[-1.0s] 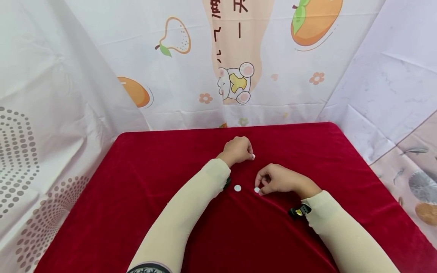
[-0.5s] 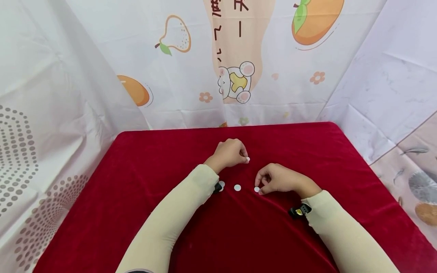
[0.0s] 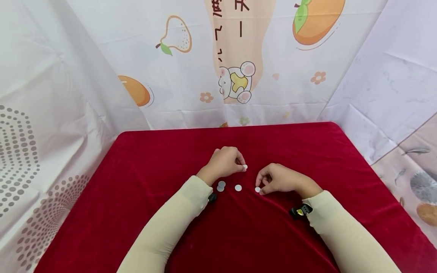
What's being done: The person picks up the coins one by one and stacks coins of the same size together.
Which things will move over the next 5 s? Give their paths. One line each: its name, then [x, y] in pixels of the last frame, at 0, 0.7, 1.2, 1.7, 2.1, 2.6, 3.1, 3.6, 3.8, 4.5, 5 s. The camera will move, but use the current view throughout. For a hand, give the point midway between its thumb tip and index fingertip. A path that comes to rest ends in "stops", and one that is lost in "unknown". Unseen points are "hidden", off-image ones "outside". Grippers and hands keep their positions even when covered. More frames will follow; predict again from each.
small silver coin: [245, 167] [252, 182] [253, 184] [254, 185] [255, 188] stops
left hand: [244, 170] [252, 185] [252, 189] [254, 188] [254, 192] stops

